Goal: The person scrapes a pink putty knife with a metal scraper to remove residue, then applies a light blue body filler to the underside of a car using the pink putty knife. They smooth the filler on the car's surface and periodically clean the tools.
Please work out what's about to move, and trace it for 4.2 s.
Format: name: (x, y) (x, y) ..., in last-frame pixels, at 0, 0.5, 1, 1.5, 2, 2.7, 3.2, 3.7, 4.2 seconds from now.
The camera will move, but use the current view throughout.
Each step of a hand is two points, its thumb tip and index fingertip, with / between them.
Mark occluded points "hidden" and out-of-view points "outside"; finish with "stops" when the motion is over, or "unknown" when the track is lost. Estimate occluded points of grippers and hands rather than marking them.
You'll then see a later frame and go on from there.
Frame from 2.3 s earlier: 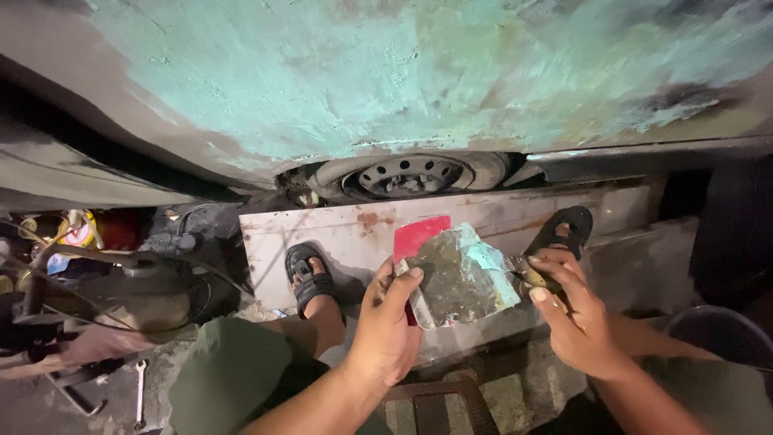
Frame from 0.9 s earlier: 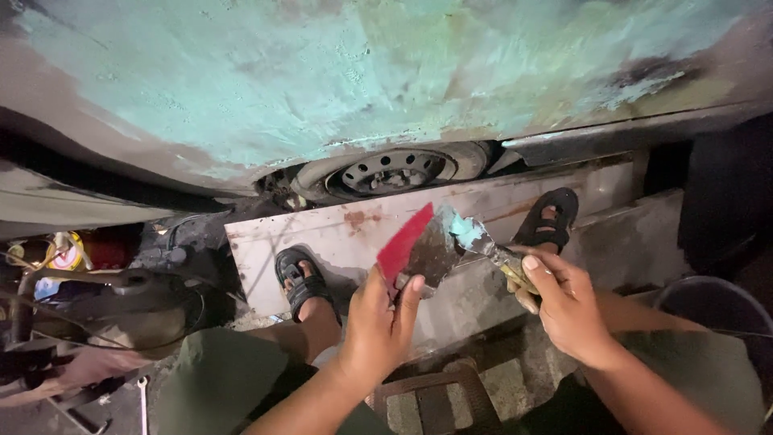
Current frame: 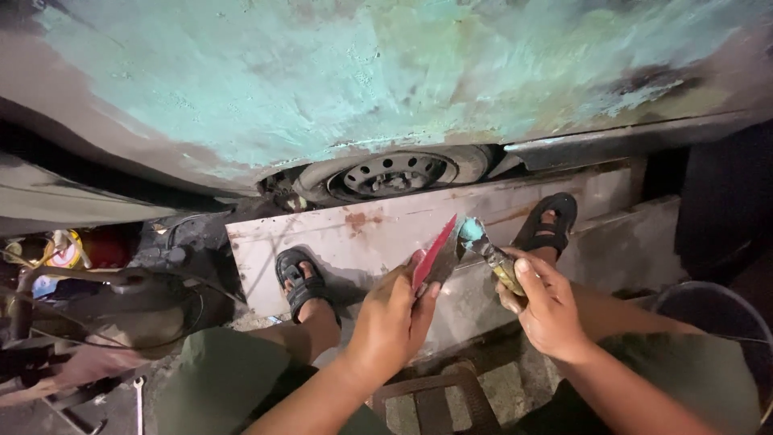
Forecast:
pink plastic putty spreader: (432, 255) (444, 269) (405, 239) (404, 239) (348, 222) (375, 240) (436, 264) (442, 262) (445, 273)
wide metal scraper blade: (446, 260) (454, 262) (451, 271) (448, 281) (410, 250) (422, 251) (450, 270) (451, 259) hidden
narrow putty knife with handle: (494, 257) (524, 257) hidden hidden (500, 253) (497, 285) (514, 275) (476, 275) (452, 282)
left hand: (436, 293)/(416, 285) (433, 295)/(418, 292) (415, 272)/(417, 246) (405, 273)/(410, 242) (365, 265)/(364, 231) (395, 283)/(390, 251) (435, 304)/(422, 277) (434, 300)/(415, 297) (439, 308)/(424, 305)
right hand: (522, 264)/(499, 252) (526, 258)/(497, 262) (549, 273)/(538, 247) (527, 291)/(529, 266) (559, 265)/(555, 238) (547, 277)/(531, 264) (537, 278)/(518, 265) (524, 273)/(501, 264) (526, 271)/(502, 256)

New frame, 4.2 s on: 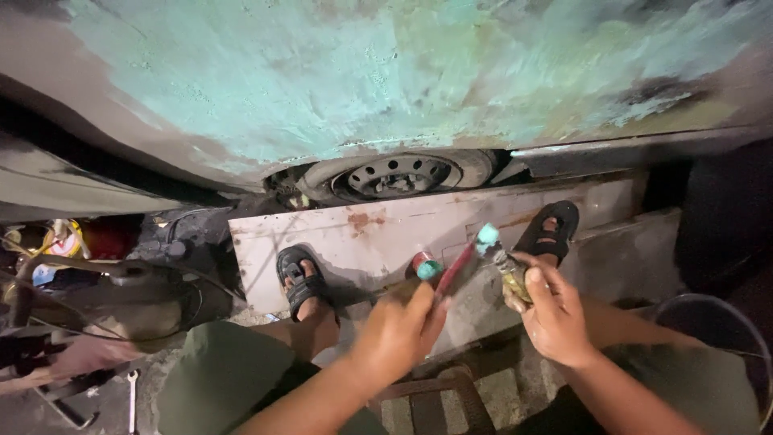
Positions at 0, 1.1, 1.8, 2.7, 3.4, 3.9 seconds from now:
pink plastic putty spreader: (452, 273) (331, 215) (312, 205) (340, 203) (349, 201) (335, 220)
wide metal scraper blade: hidden (398, 236) (373, 226) (396, 224) (405, 222) (393, 210)
narrow putty knife with handle: (504, 263) (505, 240) (453, 282) (451, 285) (453, 282) (438, 282)
left hand: (445, 308)/(430, 304) (349, 256)/(347, 219) (333, 245)/(315, 216) (358, 239)/(348, 215) (369, 233)/(355, 211) (382, 233)/(347, 204)
right hand: (533, 275)/(509, 260) (522, 259)/(518, 239) (458, 287)/(464, 283) (450, 282)/(447, 279) (448, 282)/(449, 278) (481, 241)/(476, 261)

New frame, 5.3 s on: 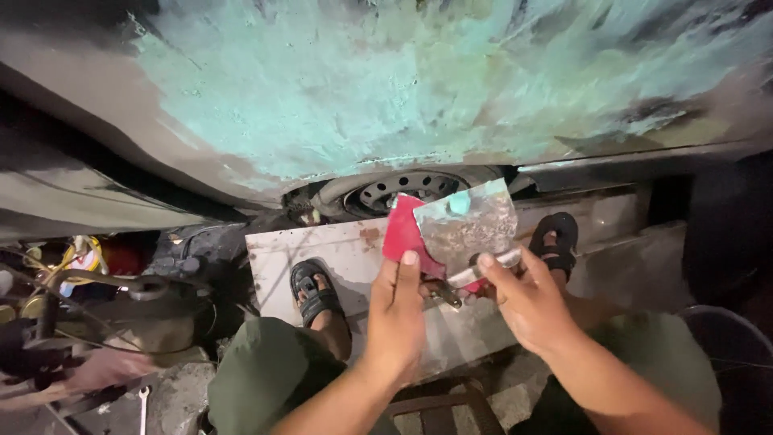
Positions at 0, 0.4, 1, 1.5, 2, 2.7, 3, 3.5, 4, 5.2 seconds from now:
pink plastic putty spreader: (405, 236) (421, 245) (425, 253) (449, 257) (442, 264) (402, 231) (430, 236) (464, 253) (457, 262) (449, 241)
wide metal scraper blade: (469, 230) (525, 218) (526, 220) (517, 246) (486, 260) (541, 227) (505, 241) (508, 242) (535, 246) (494, 247)
left hand: (408, 255)/(430, 243) (388, 255)/(383, 263) (408, 259)/(406, 237) (431, 257)/(435, 234) (426, 262)/(429, 242) (394, 253)/(394, 222) (428, 261)/(427, 224) (459, 286)/(458, 243) (437, 267)/(443, 242) (445, 275)/(441, 233)
right hand: (487, 260)/(497, 241) (542, 238)/(550, 231) (544, 244)/(537, 219) (532, 261)/(521, 254) (527, 277)/(501, 265) (562, 244)/(559, 228) (517, 255)/(542, 260) (521, 252)/(535, 260) (542, 264)/(548, 244) (507, 257)/(523, 288)

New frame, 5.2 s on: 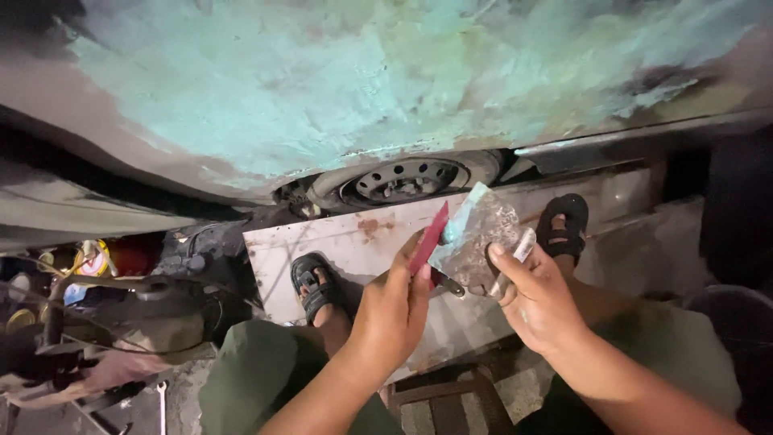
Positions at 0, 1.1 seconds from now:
pink plastic putty spreader: (429, 239) (443, 265)
wide metal scraper blade: (479, 242) (489, 259)
right hand: (494, 251)/(511, 285) (508, 272)/(499, 256)

